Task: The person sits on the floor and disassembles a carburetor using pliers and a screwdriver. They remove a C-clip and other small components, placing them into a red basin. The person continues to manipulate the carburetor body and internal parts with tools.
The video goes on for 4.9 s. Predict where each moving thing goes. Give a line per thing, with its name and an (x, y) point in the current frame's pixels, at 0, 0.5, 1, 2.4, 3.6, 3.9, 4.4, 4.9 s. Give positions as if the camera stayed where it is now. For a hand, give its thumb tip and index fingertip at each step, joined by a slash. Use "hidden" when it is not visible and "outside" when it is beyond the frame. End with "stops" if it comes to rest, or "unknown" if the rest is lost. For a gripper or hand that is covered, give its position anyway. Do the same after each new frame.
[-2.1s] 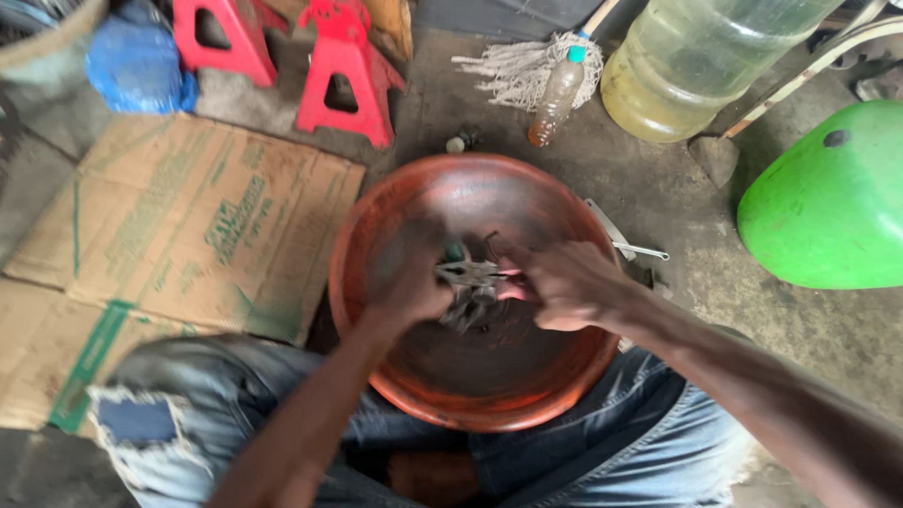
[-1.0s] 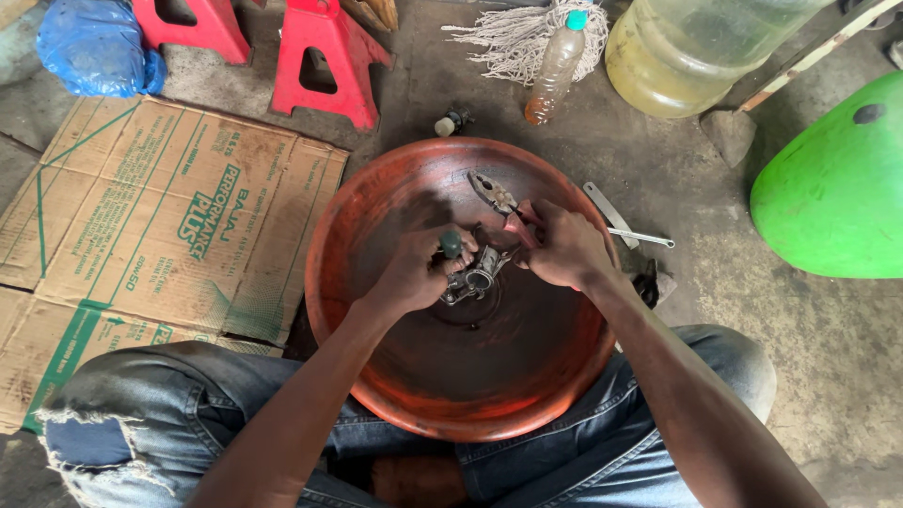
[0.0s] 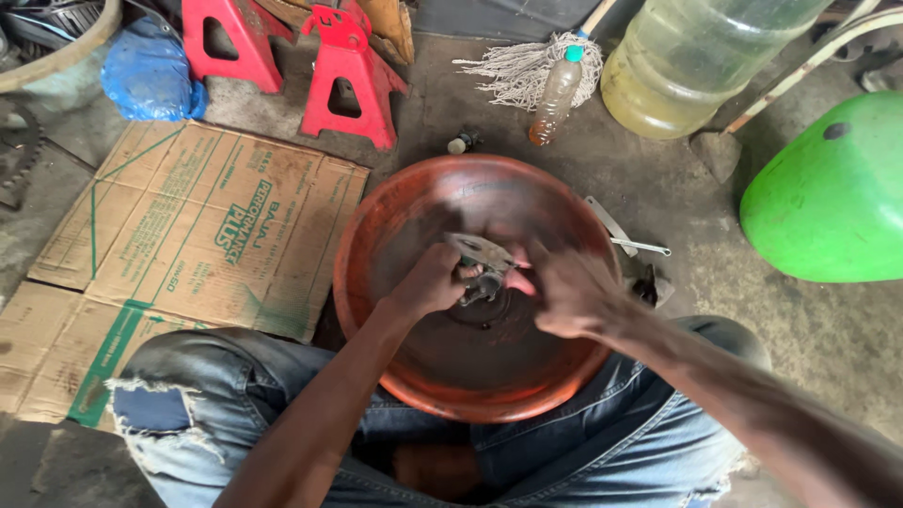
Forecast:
red-handled pliers: (511, 268) (549, 217) (542, 223) (558, 178) (588, 109) (561, 148) (502, 220) (549, 165)
green-handled screwdriver: (466, 244) (453, 239) (486, 242) (489, 213) (477, 213) (481, 219) (477, 222) (467, 217)
metal carburetor: (481, 282) (480, 279) (497, 269) (487, 253) (479, 253) stops
left hand: (477, 269)/(484, 257) (469, 256)/(473, 246) (483, 257)/(497, 247) (486, 228)/(497, 221) (473, 234)/(488, 224) (477, 234)/(489, 225) (479, 232)/(485, 227) (468, 234)/(478, 228)
right hand: (534, 284)/(527, 229) (557, 244)/(557, 212) (539, 242)/(546, 235) (570, 208)/(566, 183) (574, 179)/(580, 154) (545, 193)/(545, 175) (534, 221)/(536, 217) (546, 215)/(546, 188)

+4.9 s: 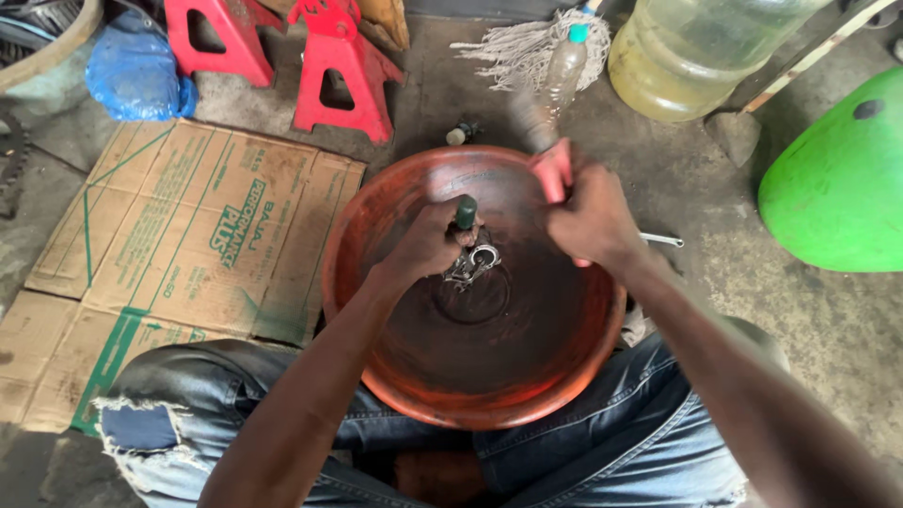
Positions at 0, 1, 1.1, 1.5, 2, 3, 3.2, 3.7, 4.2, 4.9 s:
red-handled pliers: (550, 161) (536, 209) (534, 209) (534, 213) (535, 200) (515, 173) (505, 221) (545, 197) (533, 210) (636, 84)
green-handled screwdriver: (466, 216) (427, 213) (442, 222) (458, 236) (462, 225) (444, 235) (447, 245) (440, 204) (453, 218) (490, 186)
left hand: (467, 234)/(477, 227) (448, 232)/(446, 218) (458, 241)/(457, 226) (463, 251)/(467, 240) (461, 240)/(468, 224) (451, 241)/(458, 233) (459, 244)/(466, 233) (458, 223)/(459, 202) (464, 237)/(465, 220) (495, 210)/(484, 194)
right hand: (547, 215)/(548, 185) (528, 254)/(548, 218) (528, 254)/(546, 218) (529, 258)/(548, 221) (526, 244)/(543, 192) (511, 233)/(522, 190) (531, 253)/(522, 214) (538, 225)/(550, 193) (529, 246)/(540, 220) (592, 129)/(625, 110)

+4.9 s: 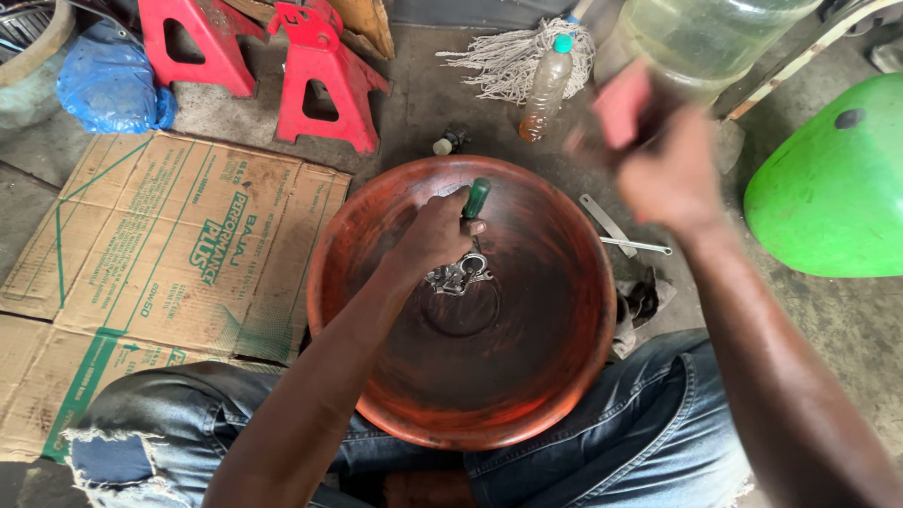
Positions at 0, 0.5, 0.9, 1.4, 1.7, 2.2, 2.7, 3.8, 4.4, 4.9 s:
red-handled pliers: (621, 102) (584, 121) (625, 73) (552, 178) (497, 254) (473, 220) (532, 211) (477, 261) (484, 197) (609, 202)
green-handled screwdriver: (476, 202) (469, 205) (463, 207) (458, 212) (419, 217) (448, 240) (448, 240) (453, 267) (449, 206) (571, 197)
metal carburetor: (457, 271) (457, 271) (457, 271) (457, 271) (457, 271) (451, 287) (452, 289) (395, 279) (384, 260) (370, 255)
red basin: (461, 302) (461, 302) (461, 302) (461, 302) (461, 302) (461, 302) (461, 302) (461, 302) (481, 273) (589, 222)
left hand: (482, 224)/(471, 206) (468, 229)/(459, 220) (467, 234)/(455, 226) (463, 234)/(451, 225) (420, 229)/(402, 209) (476, 321)/(474, 270) (437, 261)/(438, 271) (372, 214)/(379, 213) (351, 196)/(359, 200) (325, 195)/(335, 198)
right hand: (578, 146)/(610, 127) (570, 175)/(592, 145) (569, 116)/(600, 85) (541, 215)/(553, 192) (475, 268)/(477, 257) (456, 250)/(462, 250) (511, 238)/(518, 209) (475, 275)/(474, 235) (486, 221)/(471, 173) (612, 211)/(597, 179)

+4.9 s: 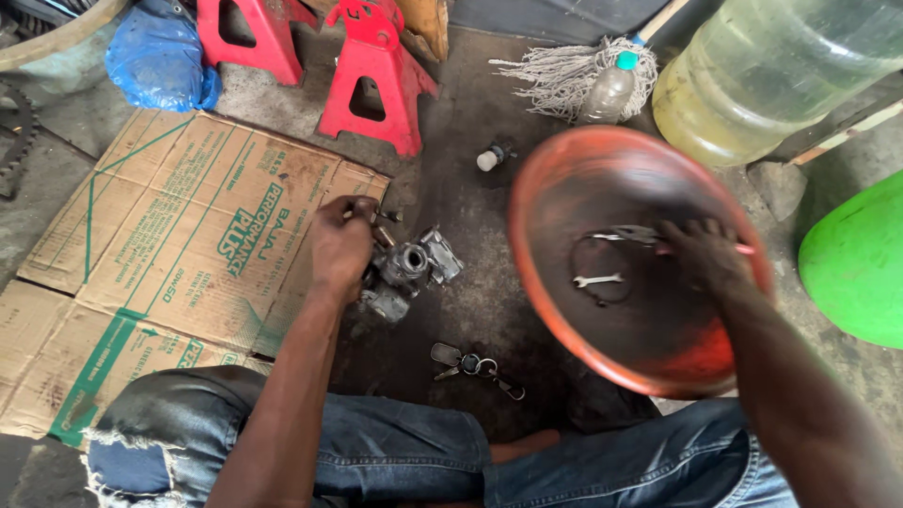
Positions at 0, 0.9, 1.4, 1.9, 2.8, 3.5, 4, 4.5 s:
red-handled pliers: (660, 241) (638, 209) (638, 224) (635, 227) (576, 197) (532, 194) (587, 225) (571, 227)
green-handled screwdriver: (632, 238) (627, 220) (634, 247) (640, 252) (542, 274) (469, 256) (473, 269) (474, 274)
metal carburetor: (406, 271) (474, 299) (471, 299) (471, 299) (478, 299) (474, 308) stops
red basin: (638, 261) (677, 267) stops
bunch of keys: (474, 367) (474, 367) (472, 389) (337, 357) hidden hidden hidden hidden
left hand: (368, 204)/(377, 207) (479, 252)/(463, 239) (444, 380)/(449, 378) (333, 363)/(335, 349) (465, 338)/(466, 266) (482, 269)/(488, 255) (474, 273)/(481, 266) (478, 278)/(485, 272)
right hand: (663, 252)/(650, 215) (651, 236)/(653, 200) (645, 248)/(656, 219) (647, 251)/(654, 220) (562, 238)/(576, 188) (519, 228)/(540, 186) (576, 262)/(596, 212) (561, 270)/(580, 216)

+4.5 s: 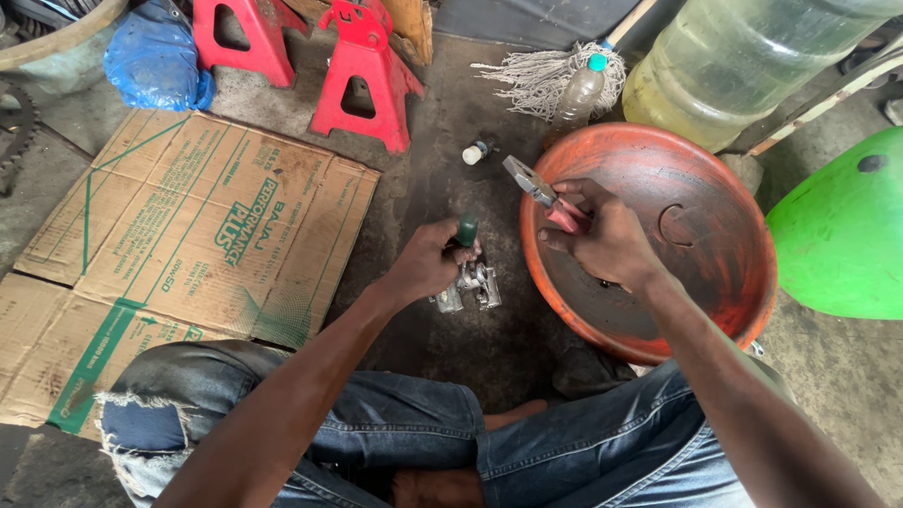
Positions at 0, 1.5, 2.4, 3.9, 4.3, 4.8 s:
red-handled pliers: (550, 200) (517, 235) (522, 232) (546, 242) (509, 257) (578, 226)
green-handled screwdriver: (466, 233) (473, 247) (480, 248) stops
right hand: (543, 239)/(558, 190) (532, 256)/(530, 223) (531, 254)/(529, 174) (541, 272)/(538, 181) (544, 255)/(550, 187) (556, 238)/(564, 204)

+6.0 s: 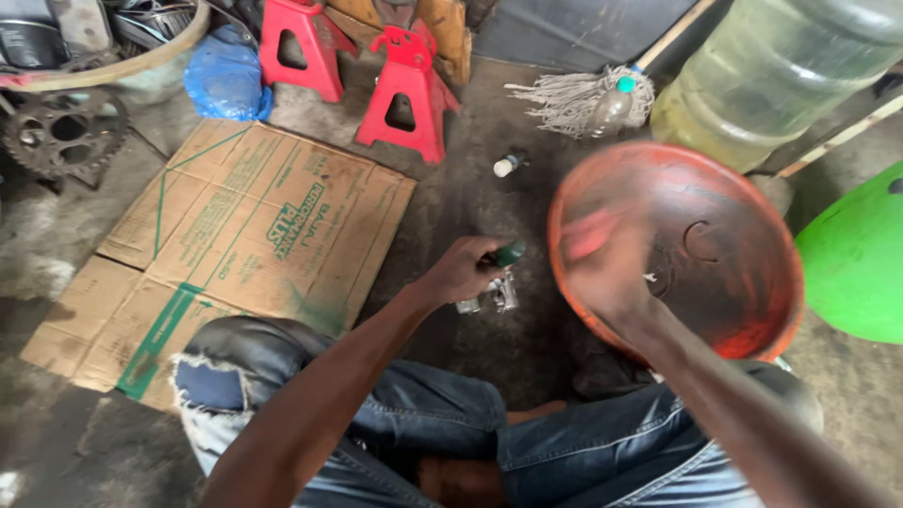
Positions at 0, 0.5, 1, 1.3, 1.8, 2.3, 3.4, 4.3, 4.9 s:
red-handled pliers: (586, 233) (593, 217) (598, 248) (589, 256) (583, 258) (582, 257) (628, 216) (585, 242) (607, 170)
green-handled screwdriver: (505, 257) (495, 256) (463, 213) (467, 220) (471, 221) (494, 231) (492, 211) (492, 233) (502, 236)
left hand: (505, 273)/(509, 252) (500, 268)/(500, 258) (476, 229)/(472, 218) (479, 236)/(478, 224) (484, 239)/(484, 227) (502, 248)/(512, 229) (502, 233)/(507, 226) (499, 252)/(500, 244) (500, 255)/(503, 249)
right hand: (576, 244)/(578, 211) (595, 248)/(590, 221) (573, 275)/(592, 245) (565, 282)/(586, 253) (559, 286)/(578, 249) (558, 287)/(575, 247) (598, 247)/(617, 212) (571, 273)/(586, 243) (579, 207)/(601, 173)

